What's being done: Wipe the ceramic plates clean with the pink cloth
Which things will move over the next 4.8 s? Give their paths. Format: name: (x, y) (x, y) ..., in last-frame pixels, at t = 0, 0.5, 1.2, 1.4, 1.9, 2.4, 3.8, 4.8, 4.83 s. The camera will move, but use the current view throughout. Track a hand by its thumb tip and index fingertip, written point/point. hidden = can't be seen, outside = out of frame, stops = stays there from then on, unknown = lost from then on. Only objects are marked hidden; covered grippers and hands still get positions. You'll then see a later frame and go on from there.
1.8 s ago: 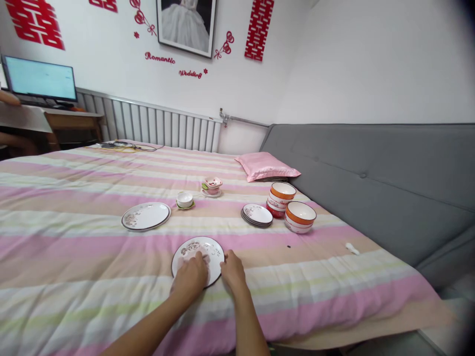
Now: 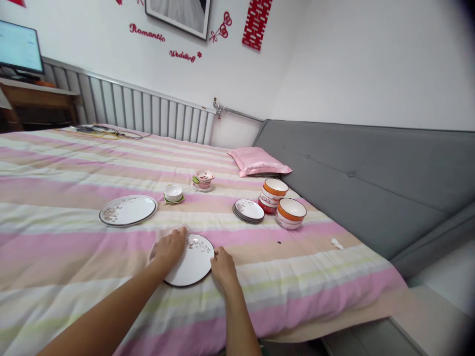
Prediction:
pink cloth: (157, 250) (146, 266) (177, 263) (180, 258) (187, 248) (169, 246) (167, 267) (185, 256) (186, 256)
left hand: (185, 238)/(182, 236) (176, 251)/(175, 248) (195, 266)/(193, 264) (201, 263)/(201, 260) (210, 256)/(206, 247) (194, 244)/(190, 237) (190, 269)/(186, 266) (212, 262)/(208, 255) (212, 262)/(208, 254)

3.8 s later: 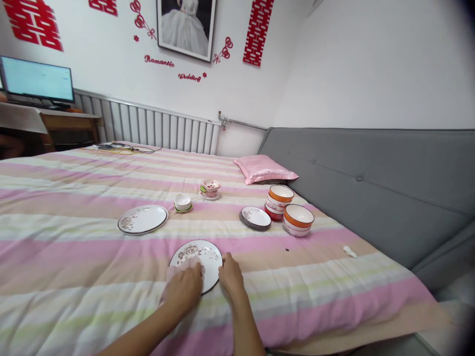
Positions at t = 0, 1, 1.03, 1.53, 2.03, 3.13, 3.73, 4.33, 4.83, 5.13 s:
round white floral plate: (196, 265) (196, 264) (196, 264) (197, 266) (197, 268) (220, 223) (215, 223) (214, 221) (215, 220) (216, 217)
pink cloth: (180, 271) (196, 261) (196, 261) (188, 250) (196, 257) (218, 212) (216, 204) (223, 209) (218, 204) (208, 213)
left hand: (200, 273)/(197, 271) (221, 268)/(216, 261) (220, 267)/(217, 260) (212, 251)/(208, 246) (173, 259)/(164, 270) (212, 218)/(214, 219) (207, 214)/(211, 217) (207, 216)/(208, 224) (213, 225)/(213, 228) (204, 225)/(208, 233)
right hand: (224, 268)/(221, 260) (222, 263)/(220, 262) (222, 263)/(220, 262) (224, 266)/(221, 261) (224, 266)/(221, 260) (234, 208)/(239, 202) (211, 216)/(217, 203) (228, 207)/(226, 210) (224, 207)/(220, 209) (197, 223)/(198, 222)

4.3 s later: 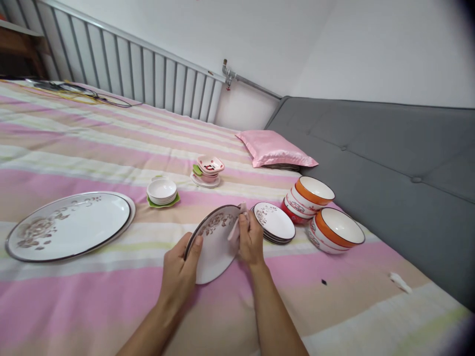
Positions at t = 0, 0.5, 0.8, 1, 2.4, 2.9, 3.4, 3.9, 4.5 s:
round white floral plate: (214, 244) (218, 250) (220, 241) (222, 244) (215, 248) (237, 240) (230, 245) (237, 244) (235, 242)
pink cloth: (237, 225) (234, 230) (205, 242) (213, 231) (226, 225) (254, 223) (242, 229) (248, 226) (254, 229)
left hand: (202, 237)/(202, 251) (213, 255)/(213, 260) (193, 255)/(202, 271) (208, 259)/(206, 269) (214, 250)/(216, 246) (221, 252)/(220, 263) (216, 249)/(217, 250) (220, 257)/(212, 262) (218, 246)/(215, 254)
right hand: (243, 216)/(237, 217) (241, 228)/(233, 228) (178, 270)/(181, 263) (195, 252)/(197, 250) (220, 232)/(219, 238) (264, 215)/(256, 228) (250, 222)/(241, 235) (254, 217)/(247, 228) (268, 213)/(261, 230)

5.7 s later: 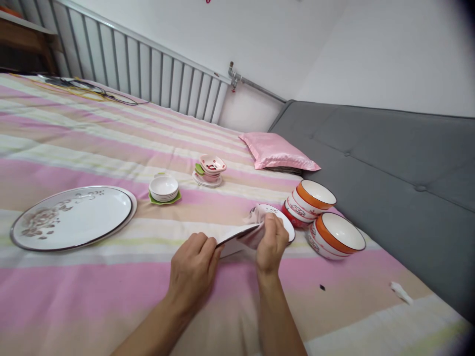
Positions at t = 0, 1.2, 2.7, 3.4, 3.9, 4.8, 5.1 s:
round white floral plate: (237, 240) (237, 239) (215, 246) (213, 250) (211, 251) (211, 253) (214, 250)
pink cloth: (254, 233) (254, 231) (292, 228) (217, 230) (214, 228) (202, 225) (196, 236)
left hand: (217, 246)/(215, 254) (215, 245)/(213, 256) (202, 252)/(221, 241) (193, 241)/(194, 236) (184, 237)/(189, 236) (179, 233)/(187, 230) (178, 234)/(186, 229)
right hand: (273, 215)/(265, 232) (269, 215)/(261, 232) (323, 215)/(309, 204) (217, 235)/(220, 215) (207, 238)/(214, 221) (194, 245)/(182, 243) (185, 261)/(180, 267)

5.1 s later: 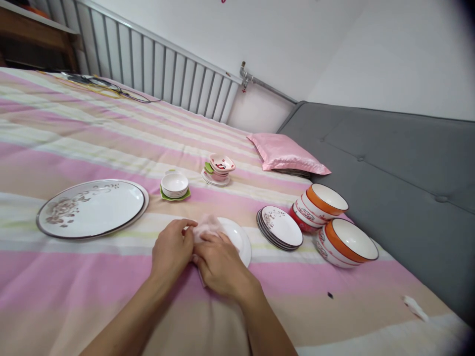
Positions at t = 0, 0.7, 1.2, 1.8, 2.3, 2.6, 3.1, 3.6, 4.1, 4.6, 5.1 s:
round white floral plate: (224, 247) (229, 249) (226, 249) (227, 249) (227, 249) (226, 249) (226, 248) (225, 260) stops
pink cloth: (206, 232) (222, 222) (233, 216) (226, 229) (243, 241) (239, 271) (224, 293) (215, 246) (218, 234) (216, 236) (222, 234)
left hand: (188, 230)/(196, 225) (194, 228)/(196, 228) (194, 229)/(197, 228) (197, 230)/(199, 231) (196, 230)/(199, 231) (196, 231)/(198, 230) (196, 231)/(199, 230) (195, 222)/(198, 223) (201, 217)/(210, 218) (213, 229)/(214, 218) (207, 232)/(214, 218)

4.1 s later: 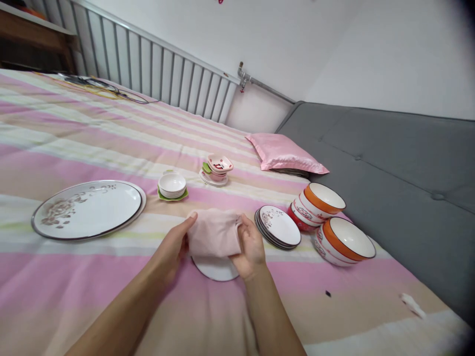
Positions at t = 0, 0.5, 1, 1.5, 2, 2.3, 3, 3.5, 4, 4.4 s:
pink cloth: (215, 233) (213, 236) (219, 234) (220, 236) (220, 237) (217, 240) (221, 224) (225, 244) (216, 250) (220, 235)
left hand: (198, 217)/(208, 219) (210, 229)/(211, 219) (204, 232)/(211, 218) (210, 226)/(208, 213) (211, 228)/(216, 229) (201, 220)/(207, 231) (209, 225)/(211, 203) (216, 240)/(222, 222) (205, 222)/(195, 204) (203, 222)/(194, 204)
right hand: (241, 211)/(219, 211) (221, 228)/(222, 219) (229, 237)/(235, 238) (233, 226)/(233, 223) (228, 224)/(221, 224) (229, 219)/(224, 225) (247, 211)/(236, 210) (253, 208)/(246, 205) (241, 231)/(239, 209) (249, 225)/(250, 207)

